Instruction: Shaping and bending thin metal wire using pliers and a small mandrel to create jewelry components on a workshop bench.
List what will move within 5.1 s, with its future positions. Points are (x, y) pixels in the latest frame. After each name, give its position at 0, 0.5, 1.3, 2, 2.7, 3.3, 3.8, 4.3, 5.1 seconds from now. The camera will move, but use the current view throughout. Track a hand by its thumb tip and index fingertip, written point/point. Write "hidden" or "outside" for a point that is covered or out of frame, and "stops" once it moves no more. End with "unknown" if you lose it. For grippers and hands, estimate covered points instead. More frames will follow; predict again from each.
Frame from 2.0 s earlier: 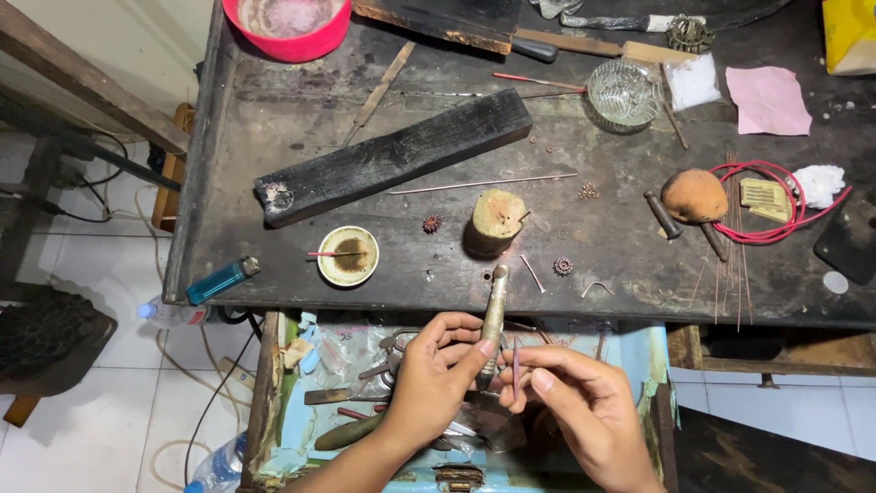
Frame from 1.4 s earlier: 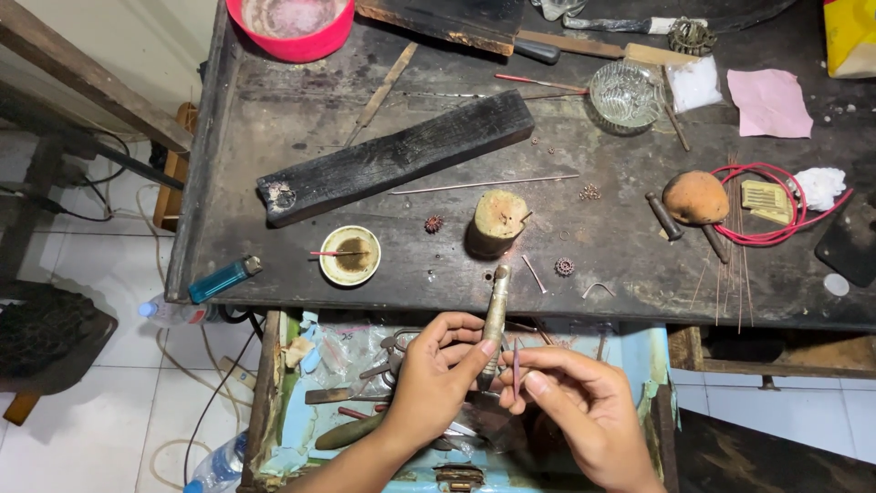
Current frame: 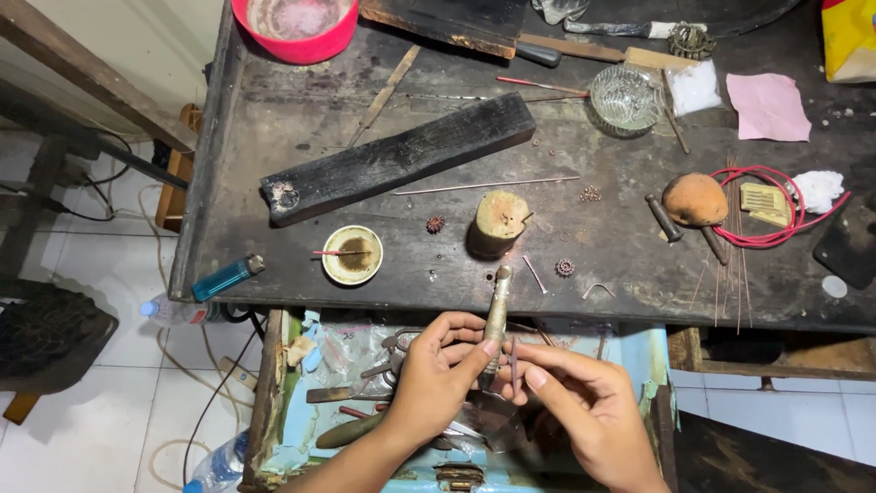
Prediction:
tapered metal mandrel: (495, 319) (496, 318) (496, 319) (495, 320) (493, 320) (492, 323) (502, 329) (513, 351) (513, 347)
short copper wire piece: (515, 367) (515, 367) (495, 341) (499, 344) (492, 344) hidden hidden hidden (506, 373)
left hand: (494, 345)/(487, 331) (494, 346)/(486, 331) (497, 352)/(490, 333) (485, 341)/(481, 345) (484, 339)/(479, 343) (482, 341)/(488, 328) (488, 350)/(495, 333) (498, 362)/(499, 352) (496, 365)/(501, 347)
right hand: (529, 375)/(509, 351) (526, 382)/(511, 352) (511, 349)/(511, 330) (524, 328)/(512, 339) (501, 345)/(509, 356) (496, 348)/(491, 328) (505, 354)/(503, 341) (522, 367)/(517, 355) (516, 371)/(520, 357)

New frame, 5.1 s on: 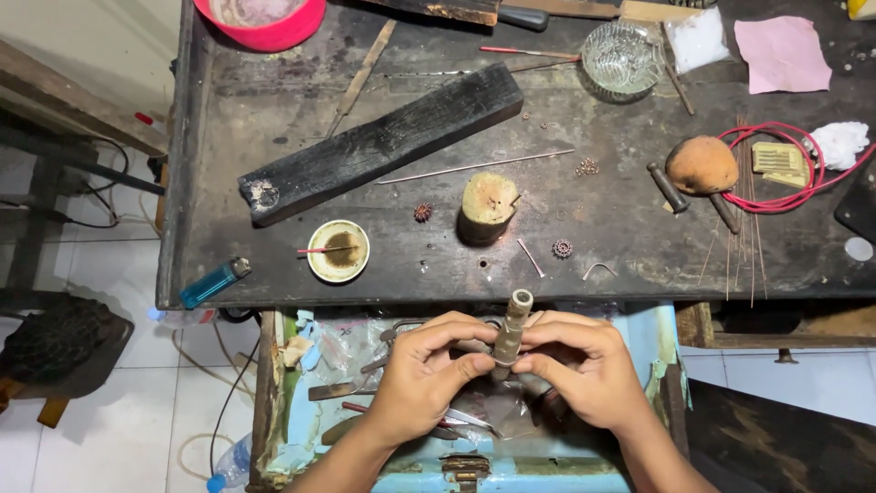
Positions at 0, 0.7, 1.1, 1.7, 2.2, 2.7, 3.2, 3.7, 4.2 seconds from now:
tapered metal mandrel: (509, 337) (520, 384) (515, 380) (509, 340) (521, 373) (518, 378) (511, 333) (457, 293) (471, 304)
short copper wire piece: (504, 364) (494, 384) (492, 388) (498, 367) (498, 387) (499, 389) (492, 363) (604, 266) hidden
left hand: (492, 358)/(497, 338) (501, 384)/(505, 372) (496, 383)/(500, 375) (486, 356)/(495, 339) (500, 386)/(503, 368) (499, 386)/(500, 372) (493, 372)/(496, 339) (454, 325)/(456, 294) (466, 330)/(473, 304)
right hand: (514, 362)/(518, 347) (521, 372)/(531, 395) (517, 374)/(523, 399) (510, 367)/(513, 354) (517, 372)/(525, 393) (515, 376)/(521, 395) (509, 361)/(543, 305) (637, 255)/(638, 250) (586, 278)/(595, 261)

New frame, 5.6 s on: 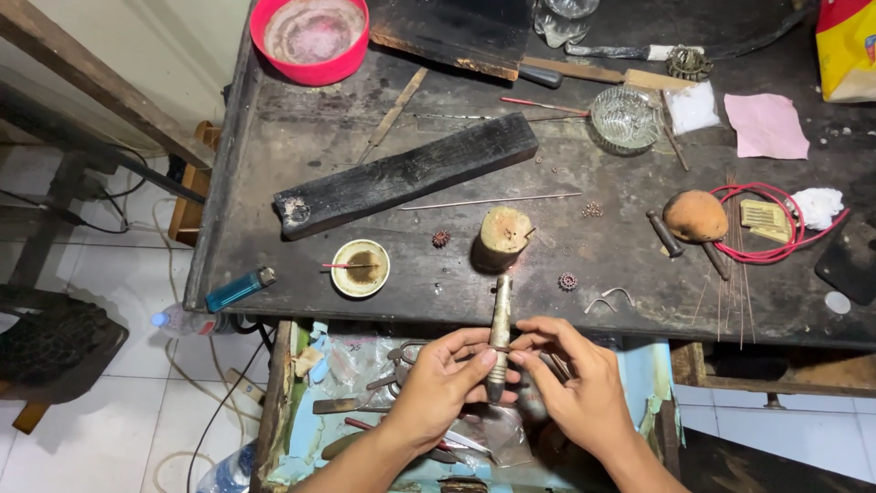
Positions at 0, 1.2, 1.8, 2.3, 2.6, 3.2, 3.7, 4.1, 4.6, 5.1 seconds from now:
right hand: (520, 353)/(521, 329) (515, 363)/(512, 358) (515, 363)/(513, 358) (516, 368)/(515, 349) (515, 369)/(516, 349) (517, 358)/(514, 349) (506, 359)/(516, 354) (508, 358)/(514, 355) (511, 357)/(513, 366) (512, 362)/(517, 362)

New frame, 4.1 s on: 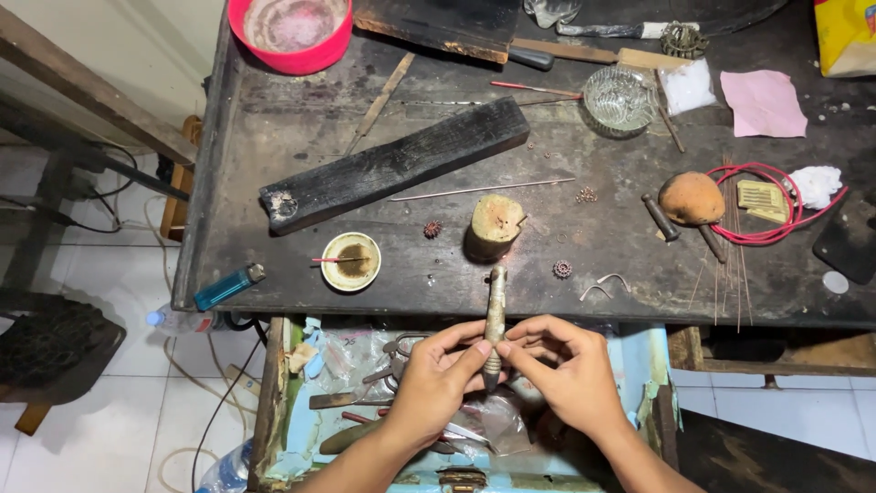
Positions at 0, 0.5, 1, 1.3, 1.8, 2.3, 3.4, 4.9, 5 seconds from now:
tapered metal mandrel: (494, 327) (496, 325) (493, 326) (498, 334) (507, 365) (508, 379) (501, 342) (647, 197) (647, 197)
short copper wire piece: (493, 346) (494, 351) (494, 356) (495, 359) (499, 385) (494, 392) (501, 373) (613, 292) (613, 291)
left hand: (489, 344)/(498, 325) (490, 345)/(499, 324) (486, 348)/(491, 327) (488, 357)/(497, 332) (493, 381)/(498, 356) (495, 397)/(499, 375) (505, 384)/(506, 347) unknown
right hand: (502, 348)/(508, 344) (505, 346)/(507, 356) (506, 351)/(511, 351) (508, 360)/(500, 330) (521, 371)/(518, 373) (527, 380)/(517, 394) (519, 362)/(525, 343) (639, 303)/(629, 283) (633, 305)/(627, 283)

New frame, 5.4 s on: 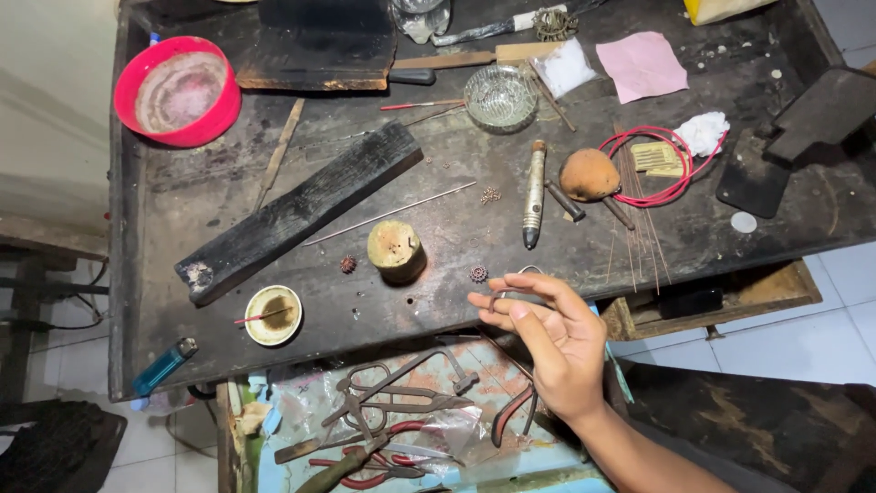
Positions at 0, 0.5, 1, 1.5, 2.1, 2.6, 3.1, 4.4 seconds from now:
short copper wire piece: (494, 300) (477, 317) (476, 347) (462, 306) (432, 252) (441, 271) (435, 266) (424, 280)
red and black handled pliers: hidden hidden (388, 355) (445, 434) (416, 358) (449, 369) (417, 368) (419, 366)
right hand: (515, 306)/(508, 285) (485, 328)/(482, 291) (482, 333)/(494, 322) (470, 294)/(494, 259) (438, 252)/(463, 211) (450, 270)/(474, 238) (448, 268)/(434, 259) (443, 290)/(452, 298)

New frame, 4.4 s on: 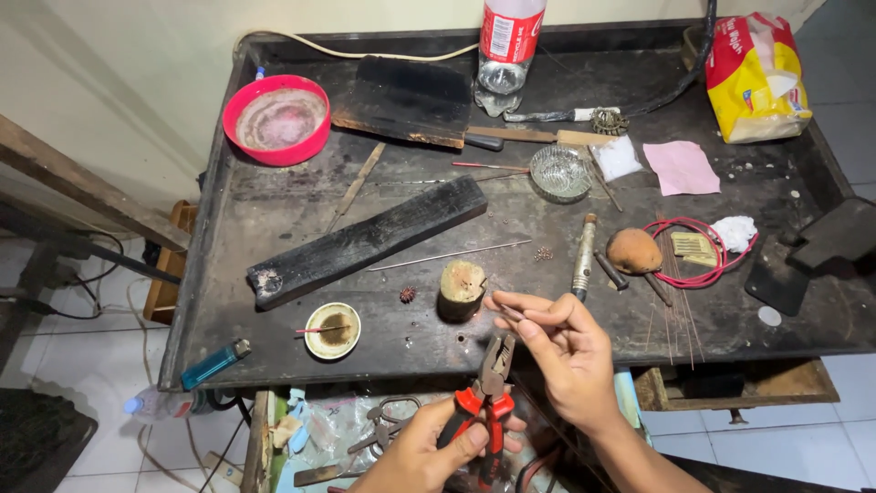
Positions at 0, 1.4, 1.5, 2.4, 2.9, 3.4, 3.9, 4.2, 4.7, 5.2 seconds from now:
short copper wire piece: (508, 312) (513, 317) (512, 317) (514, 322) (512, 324) (508, 324) (482, 339) (455, 381) (449, 377) (447, 375)
red and black handled pliers: (486, 393) (479, 392) (480, 392) (478, 398) (477, 403) (471, 403) (448, 414) (419, 452) stops
left hand: (487, 427)/(509, 399) (477, 425)/(503, 406) (476, 424)/(505, 404) (473, 427)/(510, 408) (474, 424)/(506, 439) (469, 425)/(491, 450) (454, 435)/(465, 463) (421, 465)/outside (415, 459)/(421, 492) (416, 463)/(423, 491)
right hand: (525, 324)/(533, 332) (531, 320)/(509, 310) (531, 321)/(509, 311) (533, 325)/(510, 317) (532, 326)/(508, 319) (525, 330)/(504, 319) (489, 349)/(496, 343) (462, 389)/(477, 397) (454, 387)/(465, 388) (451, 384)/(463, 388)

